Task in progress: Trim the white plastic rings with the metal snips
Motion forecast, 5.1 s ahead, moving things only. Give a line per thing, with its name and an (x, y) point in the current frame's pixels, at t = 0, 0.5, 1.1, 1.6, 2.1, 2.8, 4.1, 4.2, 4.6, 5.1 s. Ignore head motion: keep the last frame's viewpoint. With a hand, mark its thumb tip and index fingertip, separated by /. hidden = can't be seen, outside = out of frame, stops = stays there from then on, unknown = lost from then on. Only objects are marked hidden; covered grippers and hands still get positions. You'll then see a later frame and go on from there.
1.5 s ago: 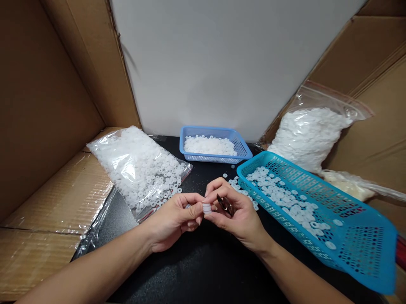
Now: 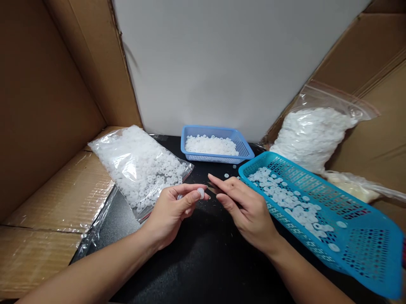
metal snips: (214, 189) (210, 194) (210, 198) (210, 199) (220, 201) (236, 205) (217, 194) (212, 197) (208, 200) (208, 202)
stack of white plastic rings: (201, 193) (202, 194) (204, 198) (204, 199) (207, 203) (208, 206) (200, 196) stops
left hand: (206, 190)/(207, 188) (207, 190)/(209, 192) (210, 194)/(211, 197) (210, 196)/(211, 201) (214, 205)/(215, 197) (215, 211)/(216, 201) (206, 196)/(203, 195) (206, 196)/(202, 195) (205, 196)/(197, 197) (207, 198)/(198, 200)
right hand: (218, 194)/(207, 176) (215, 198)/(203, 180) (216, 200)/(205, 186) (217, 201)/(204, 185) (224, 189)/(211, 174) (216, 208)/(216, 200) (221, 201)/(213, 176) (219, 204)/(214, 181) (217, 204)/(208, 186) (218, 205)/(205, 189)

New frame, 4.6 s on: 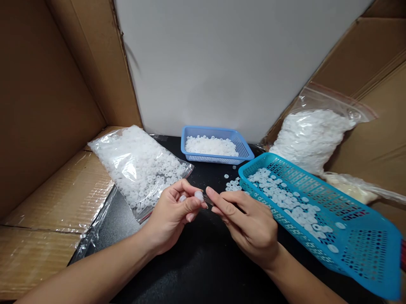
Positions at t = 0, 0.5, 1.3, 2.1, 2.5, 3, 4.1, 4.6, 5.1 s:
metal snips: (209, 200) (208, 202) hidden (239, 193) (238, 203) (215, 196) (216, 199) (203, 206) (219, 196)
stack of white plastic rings: (199, 196) (201, 198) (203, 200) (208, 205) (208, 206) hidden (189, 201) (189, 202) (203, 195)
left hand: (206, 196)/(198, 198) (208, 198)/(199, 201) (212, 202)/(199, 204) (215, 210)/(209, 203) (214, 212)/(207, 204) (192, 182)/(202, 188) (188, 185)/(201, 182) (192, 195)/(195, 174) (197, 186)/(205, 191)
right hand: (217, 204)/(209, 186) (218, 206)/(206, 189) (223, 208)/(208, 192) (225, 187)/(225, 193) (215, 203)/(218, 200) (206, 190)/(199, 185) (197, 200)/(196, 200) (192, 206)/(187, 205) (202, 200)/(201, 195)

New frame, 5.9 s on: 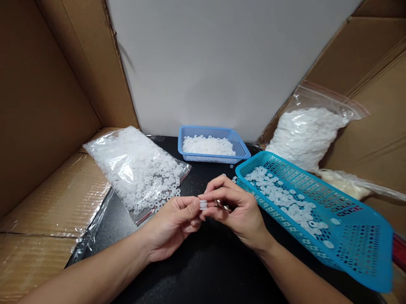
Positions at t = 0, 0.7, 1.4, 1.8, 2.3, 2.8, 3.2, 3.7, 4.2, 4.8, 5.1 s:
stack of white plastic rings: (204, 204) (204, 207) (191, 205) (196, 201) (199, 204) (203, 202) (206, 206) (205, 211) stops
left hand: (206, 199)/(210, 216) (205, 203)/(203, 219) (175, 176)/(202, 183) (176, 177)/(204, 182) (185, 179)/(204, 179) (207, 204)/(203, 179) (205, 203)/(207, 181) (205, 206)/(208, 180) (206, 202)/(208, 181) (206, 206)/(208, 180) (203, 198)/(207, 186)
right hand: (200, 211)/(199, 201) (199, 217)/(201, 206) (230, 185)/(225, 183) (200, 203)/(199, 201) (201, 211)/(203, 197) (200, 214)/(206, 197) (203, 210)/(206, 204) (200, 215)/(203, 209) stops

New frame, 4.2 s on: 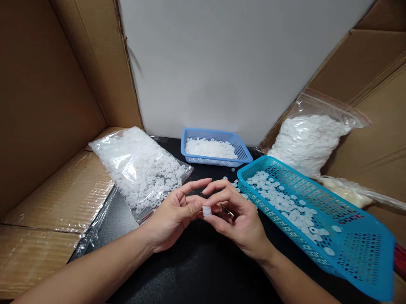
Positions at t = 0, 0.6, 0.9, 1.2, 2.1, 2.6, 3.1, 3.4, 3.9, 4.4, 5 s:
metal snips: (226, 212) (226, 212) (226, 212) (227, 213) (206, 199) (205, 201) (223, 190) (221, 197) (215, 200) (222, 206) (211, 196)
stack of white plastic rings: (207, 210) (207, 209) (207, 209) (206, 212) (198, 194) (198, 196) (200, 200) (202, 203) (206, 206) (209, 208) (201, 194)
left hand: (208, 201)/(211, 181) (209, 205)/(210, 181) (206, 198)/(210, 187) (206, 203)/(208, 195) (205, 197)/(196, 186) (206, 200)/(197, 189) (208, 204)/(200, 191) (210, 208)/(202, 194) (208, 214)/(213, 198) (212, 210)/(208, 187) (203, 200)/(196, 180)
right hand: (204, 215)/(206, 209) (203, 213)/(205, 208) (205, 214)/(205, 207) (206, 216)/(201, 209) (214, 204)/(204, 185) (214, 205)/(200, 187) (221, 194)/(213, 186) (217, 201)/(212, 193) (198, 211)/(203, 205) (205, 208)/(204, 206) (218, 202)/(216, 183)

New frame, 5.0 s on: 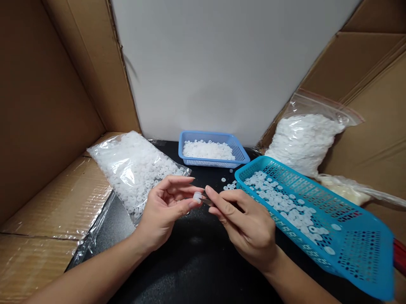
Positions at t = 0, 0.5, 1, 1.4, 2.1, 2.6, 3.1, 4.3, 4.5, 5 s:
metal snips: (207, 199) (205, 200) (204, 201) (218, 198) (238, 194) (237, 196) (214, 198) (205, 202) (205, 202) (216, 193)
stack of white plastic rings: (197, 197) (197, 199) (198, 200) (201, 201) (206, 210) (206, 210) (198, 200) stops
left hand: (200, 203)/(193, 183) (199, 201)/(195, 195) (200, 203)/(198, 198) (202, 207)/(197, 187) (205, 218)/(201, 182) (205, 216)/(201, 183) (199, 205)/(196, 188) (200, 206)/(200, 201) stops
right hand: (215, 205)/(211, 186) (215, 205)/(203, 188) (214, 206)/(205, 187) (220, 199)/(205, 185) (222, 187)/(224, 203) (220, 191)/(216, 199) (220, 203)/(212, 183) (214, 207)/(203, 194) stops

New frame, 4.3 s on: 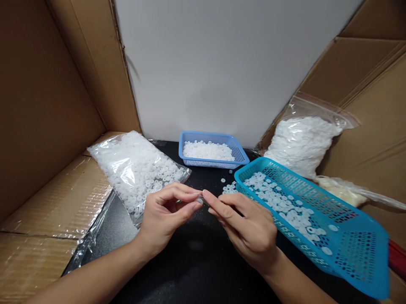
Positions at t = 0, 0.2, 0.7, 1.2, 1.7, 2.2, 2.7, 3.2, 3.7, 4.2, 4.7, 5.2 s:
metal snips: (206, 202) (206, 202) (216, 193) (226, 185) (220, 201) (213, 147) (192, 200) (178, 205) (205, 191) (187, 195) (204, 182) (215, 202)
stack of white plastic rings: hidden hidden hidden hidden hidden hidden hidden hidden hidden hidden (176, 177) (199, 199)
left hand: (200, 205)/(200, 201) (200, 206)/(200, 202) (202, 204)/(200, 200) (203, 207)/(198, 183) (205, 210)/(200, 177) (175, 189)/(178, 195) (171, 213)/(170, 211) (162, 166)/(164, 167) (181, 188)/(182, 185) (175, 171)/(173, 169) (179, 175)/(176, 176) (201, 196)/(198, 194)
right hand: (214, 206)/(203, 193) (215, 207)/(204, 193) (216, 205)/(202, 194) (224, 189)/(217, 184) (203, 204)/(205, 205) (209, 147)/(204, 144) (185, 209)/(186, 208) (172, 211)/(169, 211) (190, 191)/(194, 190) (182, 198)/(177, 198) (191, 185)/(193, 183) (195, 208)/(200, 196)

